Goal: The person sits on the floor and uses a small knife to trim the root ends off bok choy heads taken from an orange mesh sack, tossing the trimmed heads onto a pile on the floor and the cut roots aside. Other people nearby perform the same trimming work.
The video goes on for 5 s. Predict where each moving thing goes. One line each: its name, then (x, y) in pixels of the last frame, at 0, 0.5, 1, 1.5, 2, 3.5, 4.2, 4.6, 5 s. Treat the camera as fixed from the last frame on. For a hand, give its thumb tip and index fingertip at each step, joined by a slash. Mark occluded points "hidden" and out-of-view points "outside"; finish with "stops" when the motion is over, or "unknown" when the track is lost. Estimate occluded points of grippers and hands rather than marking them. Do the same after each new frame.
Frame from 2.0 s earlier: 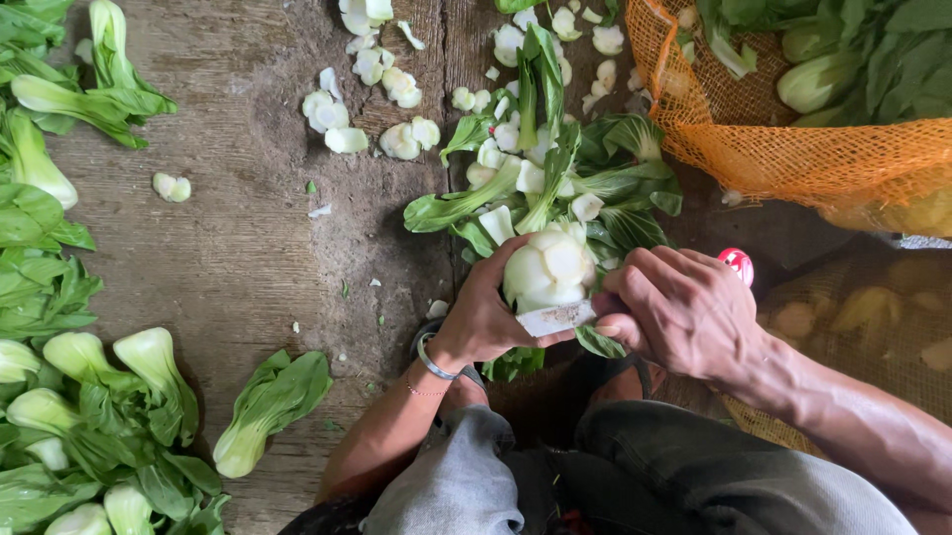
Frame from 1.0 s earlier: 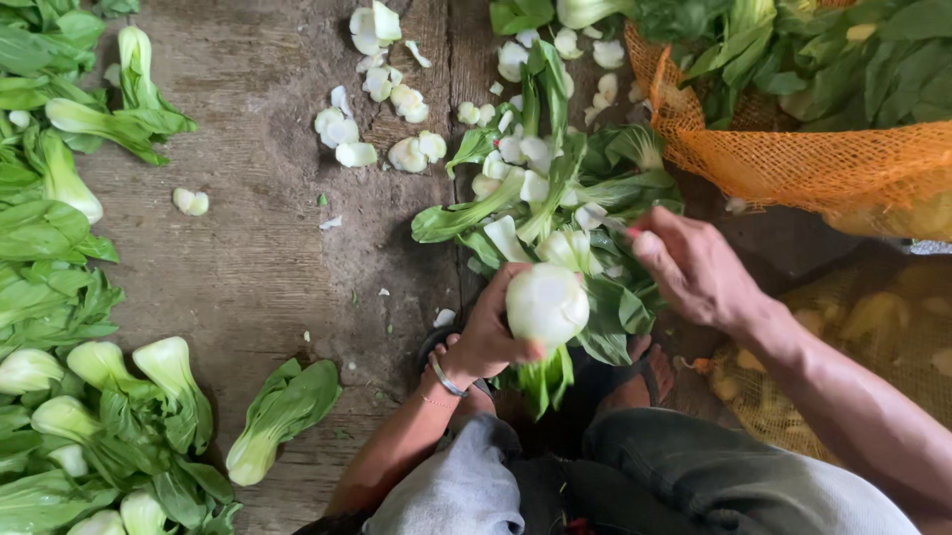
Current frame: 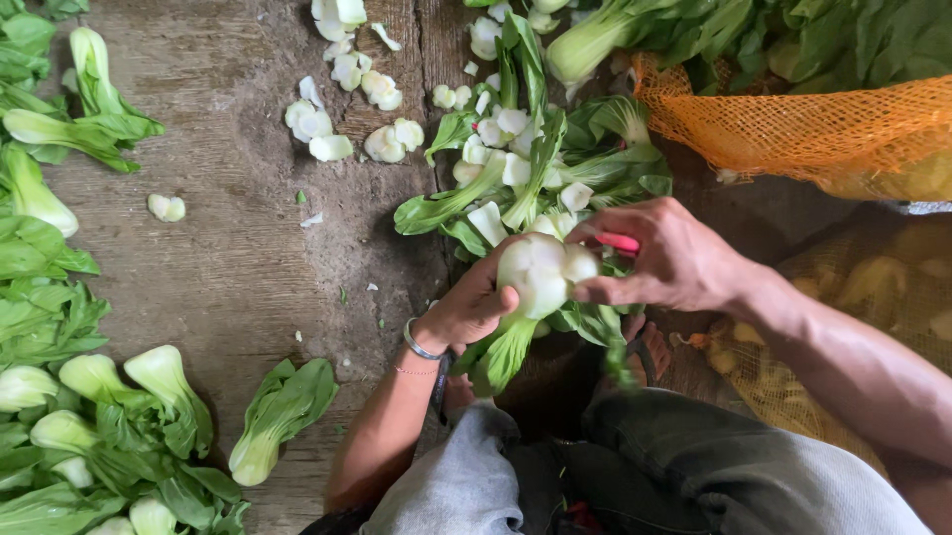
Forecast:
small knife with pink handle: (607, 239) (597, 258) (603, 288) (575, 282) (565, 292) (588, 284) (564, 320) (566, 292) (634, 182)
bok choy head: (533, 285) (534, 269) (524, 283) (506, 269) (513, 283) (502, 279) (509, 309) (512, 312) (526, 342)
left hand: (512, 302)/(552, 243) (561, 324)/(493, 206) (532, 337)/(529, 233) (532, 322)/(528, 236) (540, 332)/(523, 251) (525, 332)/(512, 242) (538, 355)/(522, 278) (538, 352)/(522, 284) (544, 392)/(545, 311)
right hand: (581, 292)/(576, 243) (555, 318)/(549, 230) (593, 323)/(577, 271) (567, 303)/(591, 267) (554, 322)/(577, 282) (566, 313)/(588, 249) (547, 350)/(577, 315) (551, 312)/(582, 287) (618, 189)/(625, 186)

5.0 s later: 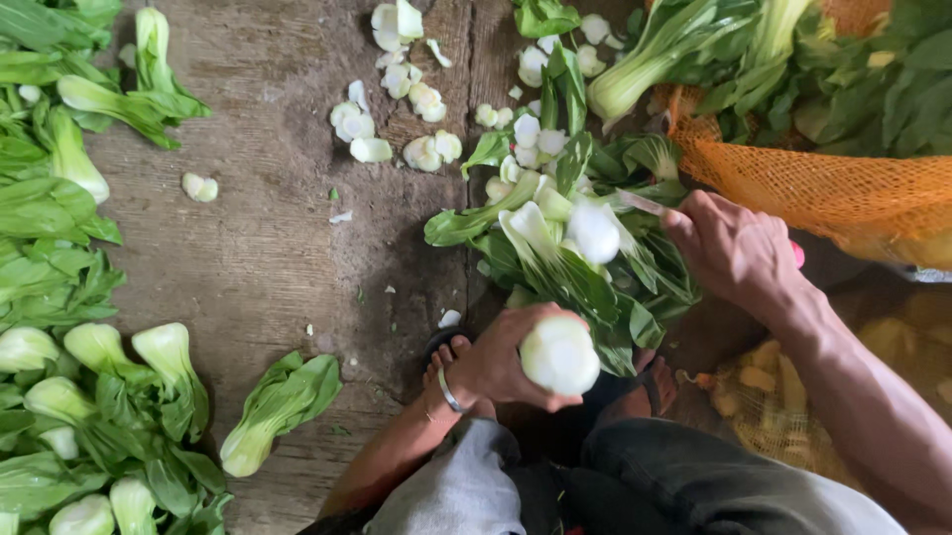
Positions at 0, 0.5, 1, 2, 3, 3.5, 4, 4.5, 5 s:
small knife with pink handle: (677, 217) (640, 275) (623, 283) (597, 333) (639, 247) (647, 253) (835, 136) (878, 134) outside
bok choy head: (559, 357) (553, 332) (568, 306) (540, 327) (439, 310) hidden hidden hidden hidden
bok choy head: hidden hidden hidden hidden hidden hidden (790, 34) (804, 44) (820, 212)
left hand: (573, 407)/(581, 329) (567, 377)/(577, 303) (567, 355)/(577, 290) (550, 385)/(571, 331) (417, 275)/(427, 283) (46, 380)/(20, 368) (426, 268)/(410, 243) (502, 283)/(500, 262) (555, 245)/(603, 256)
right hand: (662, 222)/(667, 220) (621, 319)/(614, 280) (594, 329)/(614, 285) (582, 364)/(604, 323) (678, 261)/(638, 242) (646, 267)/(671, 264) (782, 110)/(779, 96) (802, 68)/(784, 66) (859, 199)/(843, 180)

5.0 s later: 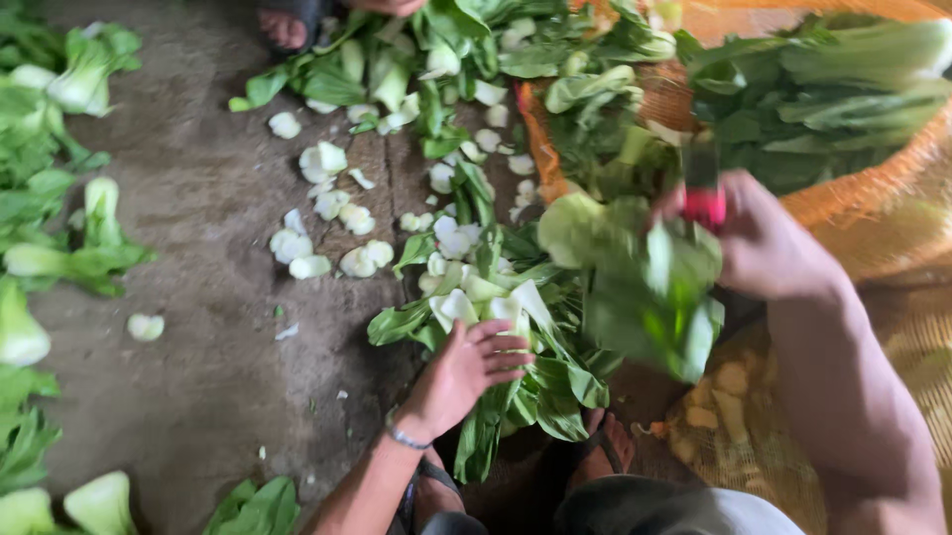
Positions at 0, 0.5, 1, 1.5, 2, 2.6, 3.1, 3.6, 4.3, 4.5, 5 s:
small knife with pink handle: (702, 196) (593, 327) (562, 280) (538, 322) (510, 379) (512, 396) (509, 387) (504, 367) (510, 352) (533, 361) (548, 328)
bok choy head: (632, 267) (421, 373) (465, 407) (450, 374) (456, 363) (459, 365) (461, 383) (455, 377) (464, 364) (476, 366) (419, 381)
left hand: (459, 325)/(506, 327) (376, 334)/(447, 317) (436, 369)/(519, 367) (438, 419)/(462, 324) (471, 423)/(479, 322) (511, 412)/(439, 323) (510, 413)/(434, 340) (497, 411)/(437, 340) (510, 430)/(442, 329) (513, 434)/(447, 330) (418, 409)/(446, 333)
right hand: (662, 252)/(649, 240) (559, 394)/(531, 329) (536, 296)/(534, 296) (541, 337)/(544, 310) (506, 403)/(519, 363) (505, 411)/(517, 370) (501, 413)/(518, 364) (497, 391)/(510, 365) (493, 396)/(499, 330) (500, 411)/(504, 325) (543, 369)/(539, 299)

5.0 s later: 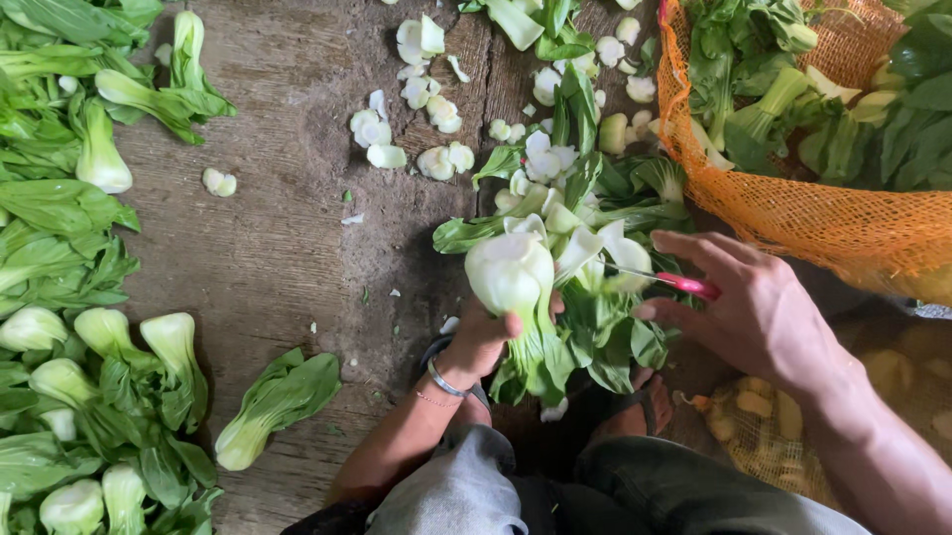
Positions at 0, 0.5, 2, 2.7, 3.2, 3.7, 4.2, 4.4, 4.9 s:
small knife with pink handle: (669, 279) (611, 322) (644, 273) (666, 220) (742, 198) (864, 163) outside outside outside
bok choy head: (519, 300) (542, 295) (542, 321) outside hidden hidden hidden hidden hidden
left hand: (514, 327)/(544, 259) (570, 346)/(535, 259) (507, 328)/(554, 283) outside (124, 298)/(95, 296) (447, 249)/(438, 229) (522, 301)/(519, 279) (530, 316)/(529, 292) (531, 316)/(528, 295)
right hand: (653, 321)/(666, 246) (607, 347)/(641, 307) (659, 284)/(670, 271) (658, 183)/(662, 195) (700, 188)/(733, 188) (869, 164)/(872, 166) outside outside outside

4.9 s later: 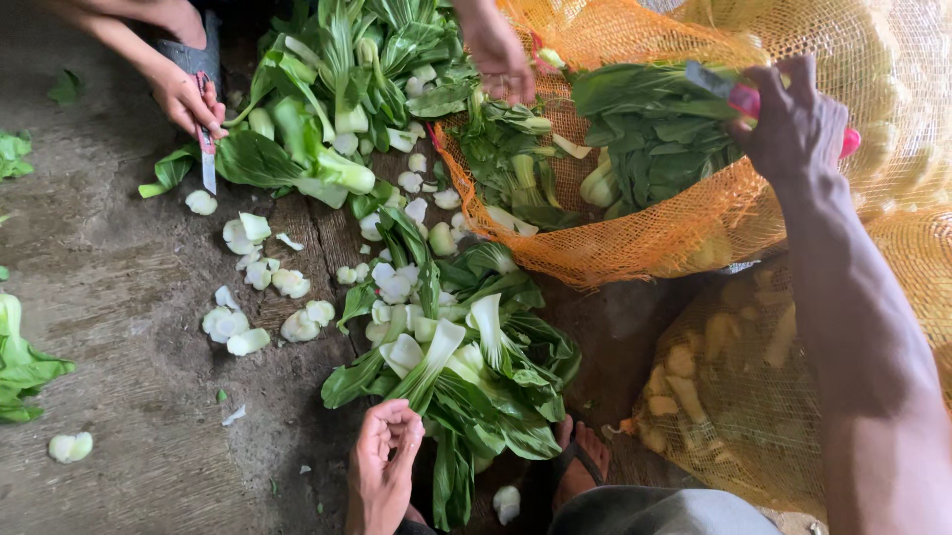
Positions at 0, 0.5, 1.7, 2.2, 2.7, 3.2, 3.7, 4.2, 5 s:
small knife with pink handle: (745, 100) (740, 97) (484, 333) (456, 291) (460, 347) (501, 350) (461, 395) (439, 414) (436, 424)
large bok choy head: (684, 89) (679, 83) (454, 430) (437, 405) (425, 393) (412, 399) (381, 396) (400, 410) (389, 438)
left hand: (417, 426)/(408, 407) (420, 432)/(412, 414) (384, 422)/(434, 351) (414, 399)/(417, 331) (452, 447)/(401, 326) (426, 439)/(375, 342) (386, 450)/(387, 346) (423, 479)/(407, 358) (425, 478)/(392, 393)
right hand: (731, 127)/(757, 83) (726, 143)/(744, 73) (496, 431)/(434, 358) (426, 348)/(441, 302) (455, 451)/(425, 342) (493, 416)/(465, 357) (470, 413)/(451, 368) (435, 442)/(461, 382) (430, 460)/(464, 410)

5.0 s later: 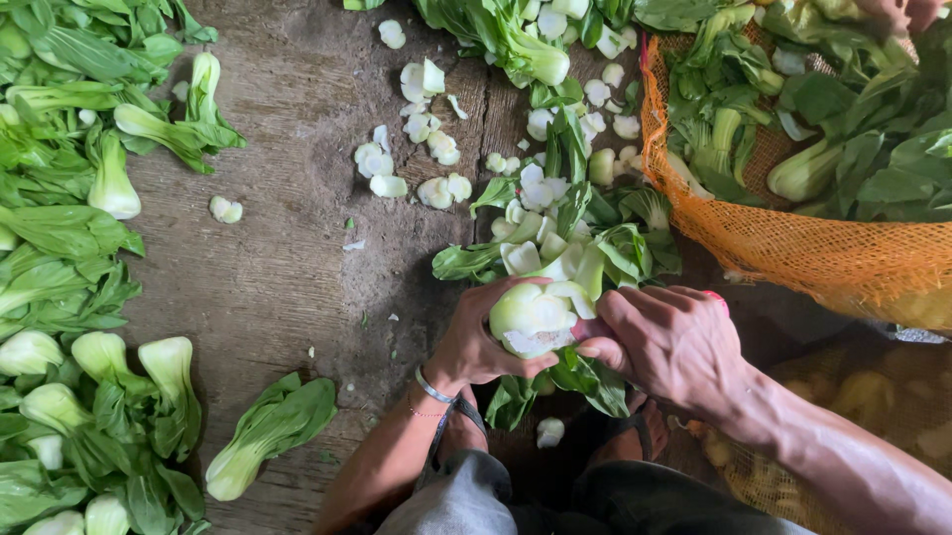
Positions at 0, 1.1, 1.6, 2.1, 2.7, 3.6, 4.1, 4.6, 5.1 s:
small knife with pink handle: (592, 327) (582, 315) hidden hidden (673, 266) (609, 312) (622, 312) (629, 296) (631, 285)
large bok choy head: (534, 320) (530, 321) hidden hidden (595, 309) (562, 282) (559, 310) (564, 297) (495, 341)
left hand: (555, 366)/(550, 284) (553, 258)/(556, 241) outside (645, 23)/outside (564, 325)/(606, 293) (587, 323)/(547, 249) (584, 346)/(556, 276) (587, 335)/(546, 259) (493, 279)/(505, 275)
right hand: (579, 353)/(620, 328) (570, 361)/(578, 278) unknown

